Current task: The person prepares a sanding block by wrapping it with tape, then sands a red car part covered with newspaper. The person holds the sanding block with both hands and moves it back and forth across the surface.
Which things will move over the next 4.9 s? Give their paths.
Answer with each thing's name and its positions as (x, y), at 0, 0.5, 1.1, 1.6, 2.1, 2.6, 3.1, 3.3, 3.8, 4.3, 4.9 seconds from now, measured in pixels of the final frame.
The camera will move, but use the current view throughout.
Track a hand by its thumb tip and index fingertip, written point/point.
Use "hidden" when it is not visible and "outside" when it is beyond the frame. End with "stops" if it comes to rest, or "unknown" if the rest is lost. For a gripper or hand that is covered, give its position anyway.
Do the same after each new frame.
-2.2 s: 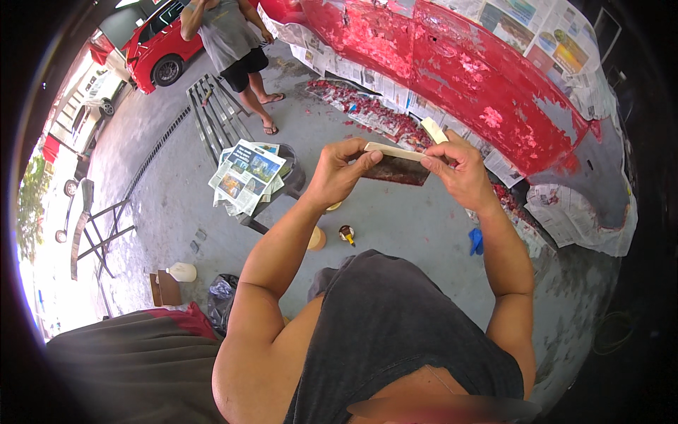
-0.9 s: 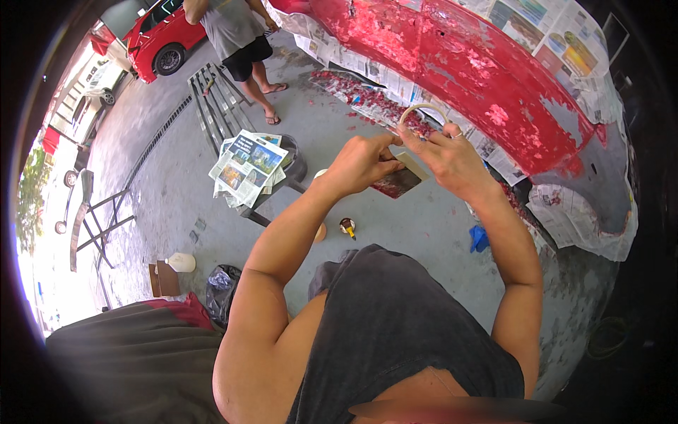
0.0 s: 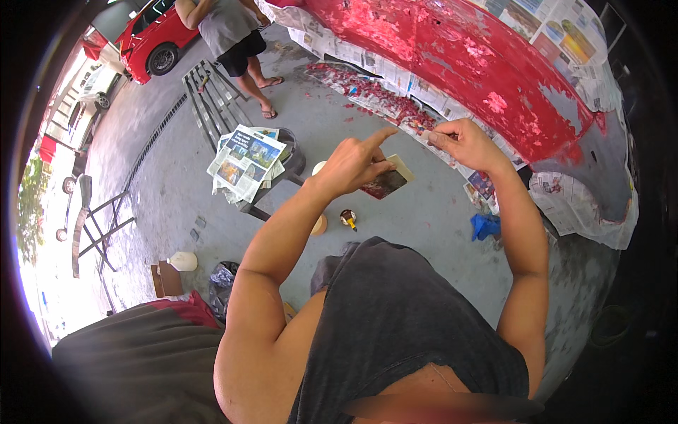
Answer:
paint-stained metal scraper blade: (383, 177) (385, 177) (394, 177) (391, 170) (391, 169) (373, 162) (371, 160) (369, 158) (364, 158) (368, 158) (369, 156)
roll of masking tape: (439, 142) (426, 168) (428, 168) (425, 154) (430, 145) (434, 136) (428, 144) (425, 144) (420, 145) (432, 145) (438, 155)
left hand: (391, 166)/(396, 135) (395, 169)/(391, 148) (397, 172)/(397, 157) (389, 165)/(389, 155) (390, 158)/(389, 147) (360, 147)/(356, 139) (353, 145)/(346, 137) (349, 143)/(343, 135) (340, 138)/(333, 132) (343, 140)/(336, 132) (338, 136)/(329, 128)
right hand: (428, 138)/(428, 141) (404, 159)/(410, 167) (404, 165)/(415, 168) (402, 159)/(395, 138) (407, 153)/(399, 145) (428, 128)/(422, 122) (416, 136)/(412, 134) (412, 136)/(410, 133) (410, 134)/(397, 124) (424, 141)/(407, 138) (412, 139)/(406, 131)

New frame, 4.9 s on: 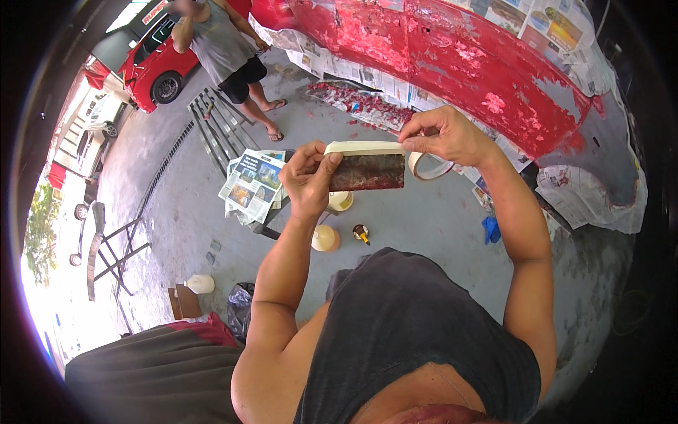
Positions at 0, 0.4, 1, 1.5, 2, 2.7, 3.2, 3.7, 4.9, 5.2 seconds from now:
paint-stained metal scraper blade: (367, 169) (371, 166) (394, 153) (392, 149) (390, 143) (394, 143) (376, 160) (393, 181) (388, 158) (393, 143)
roll of masking tape: (431, 161) (432, 153) (429, 145) hidden hidden hidden (399, 123) (405, 132) (408, 116) (424, 107)
left hand: (335, 153)/(327, 146) (339, 154)/(333, 141) (391, 151)/(388, 145) (370, 148)/(367, 141) (382, 121)/(386, 104) (394, 125)/(392, 116) (387, 131)/(384, 128) (397, 147)/(394, 150) (377, 147)/(375, 101) (355, 143)/(354, 131)
right hand: (405, 148)/(399, 142) (410, 141)/(407, 137) (418, 144)/(414, 142) (426, 131)/(423, 128) (412, 123)/(415, 121) (413, 118)/(411, 114) (403, 121)/(403, 118) (420, 143)/(420, 140) (401, 138)/(396, 92) (414, 123)/(421, 82)

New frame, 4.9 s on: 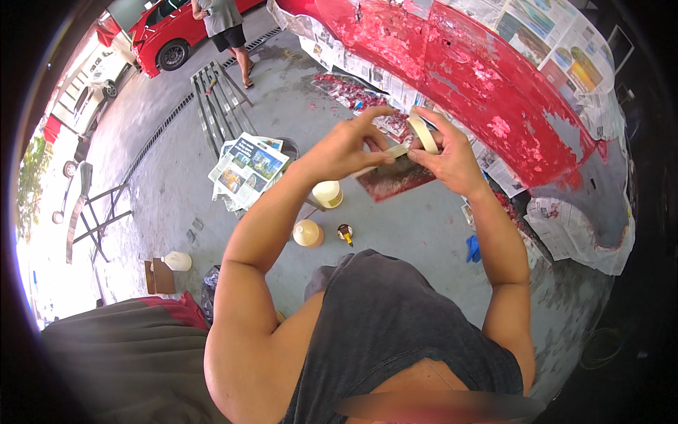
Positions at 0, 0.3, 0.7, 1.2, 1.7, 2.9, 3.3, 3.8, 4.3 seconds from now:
paint-stained metal scraper blade: (394, 174) (401, 158) (385, 173) (395, 182) (395, 187) (398, 187) (400, 196) (387, 189) (377, 184)
roll of masking tape: (422, 135) (439, 129) (441, 148) (427, 174) (427, 173) (422, 171) (419, 163) (414, 152) (442, 167)
left hand: (385, 161)/(392, 113) (362, 152)/(362, 139) (365, 155)/(367, 144) (390, 180)/(395, 140) (394, 182)/(399, 140) (396, 181)/(401, 170) (400, 172)/(402, 161) (379, 160)/(381, 154) (354, 156)/(354, 150)
right hand: (411, 156)/(415, 108) (427, 143)/(441, 102) (440, 147)/(442, 122) (420, 168)/(408, 160) (417, 164)/(414, 159) (411, 167)/(407, 161) (412, 161)/(415, 157) (411, 147)/(401, 141) (427, 149)/(413, 142)

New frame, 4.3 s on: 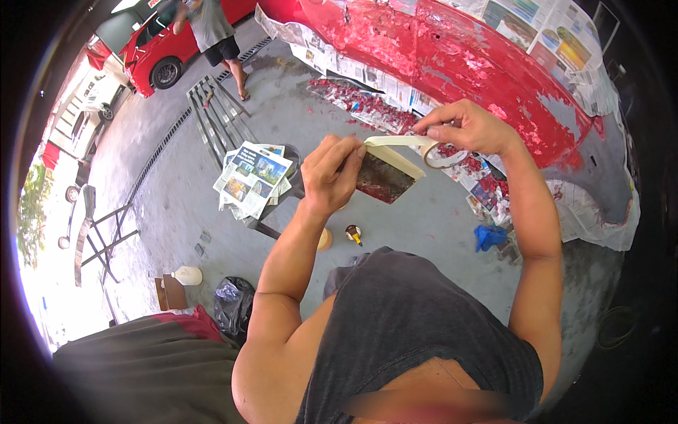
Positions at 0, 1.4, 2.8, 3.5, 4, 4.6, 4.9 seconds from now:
paint-stained metal scraper blade: (383, 175) (371, 164) (374, 156) (385, 164) (397, 172) (393, 154) (394, 144)
roll of masking tape: (445, 153) (432, 169) (433, 177) (432, 204) (447, 190) (451, 178) (447, 161)
left hand: (359, 149)/(359, 144) (340, 134)/(337, 129) (340, 140)/(333, 141) (359, 137)/(356, 132) (387, 148)/(378, 143) (388, 118)/(376, 123) (380, 107)/(368, 113)
right hand: (428, 137)/(414, 132) (421, 151)/(404, 145) (424, 142)/(416, 132) (409, 167)/(410, 158) (424, 168)/(423, 159) (431, 150)/(431, 147) (434, 140)/(432, 135)

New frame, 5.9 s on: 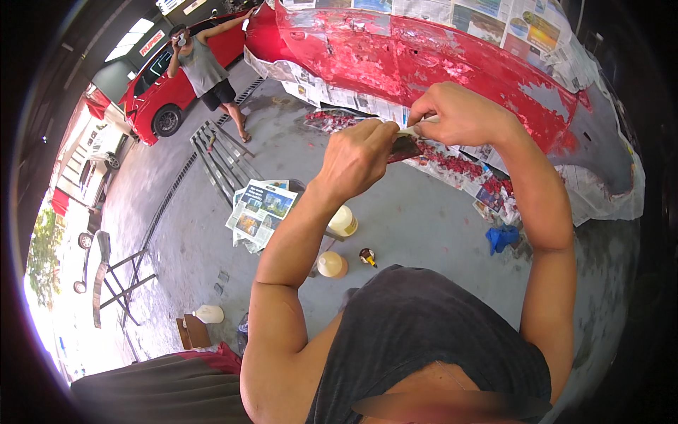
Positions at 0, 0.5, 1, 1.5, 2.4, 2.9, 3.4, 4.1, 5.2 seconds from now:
paint-stained metal scraper blade: (400, 148) (396, 151) (400, 154) (390, 183) (394, 195) (360, 189) (386, 185) (368, 198) (305, 229)
roll of masking tape: (422, 131) (416, 127) (424, 145) (427, 126) hidden hidden (409, 114) (407, 152) (252, 219)
left hand: (388, 139)/(393, 129) (389, 138)/(387, 131) (391, 142)/(388, 141) (381, 139)/(381, 139) (411, 166)/(410, 159) (360, 146)/(357, 147) (379, 153)/(360, 126) (366, 178)/(361, 168) (298, 214)/(295, 215)
right hand: (425, 130)/(416, 127) (406, 133)/(403, 133) (402, 143)/(400, 147) (397, 147)/(403, 147) (425, 163)/(419, 164) (422, 140)/(425, 140) (407, 135)/(395, 125) (409, 152)/(388, 143) (302, 213)/(282, 210)

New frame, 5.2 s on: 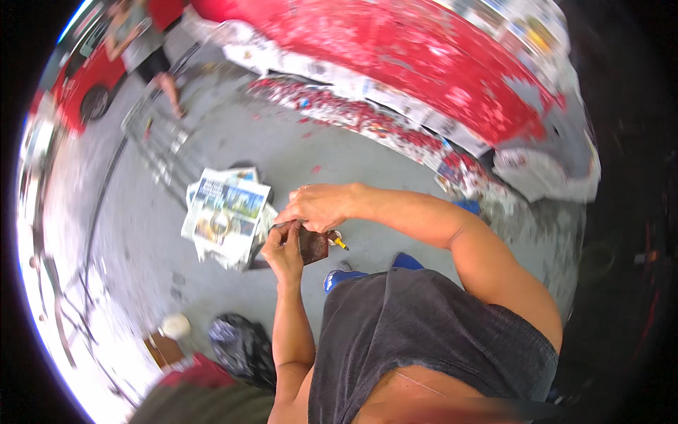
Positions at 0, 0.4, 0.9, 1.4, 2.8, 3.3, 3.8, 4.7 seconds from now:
paint-stained metal scraper blade: (308, 242) (411, 209) (518, 222) (546, 183) (548, 138) (540, 124) (544, 128) (547, 119)
left hand: (296, 224)/(292, 224) (404, 205)/(399, 197) (515, 216)/(515, 209) (550, 165)/(544, 166) (520, 123)/(518, 109) (424, 202)/(410, 207) (472, 201)/(470, 212) (464, 203)/(448, 209)
right hand: (306, 224)/(277, 222) (423, 199)/(412, 184) (529, 225)/(529, 225) (557, 193)/(554, 200) (550, 133)/(546, 133) (543, 121)/(541, 119) (548, 127)/(547, 125) (548, 118)/(549, 119)

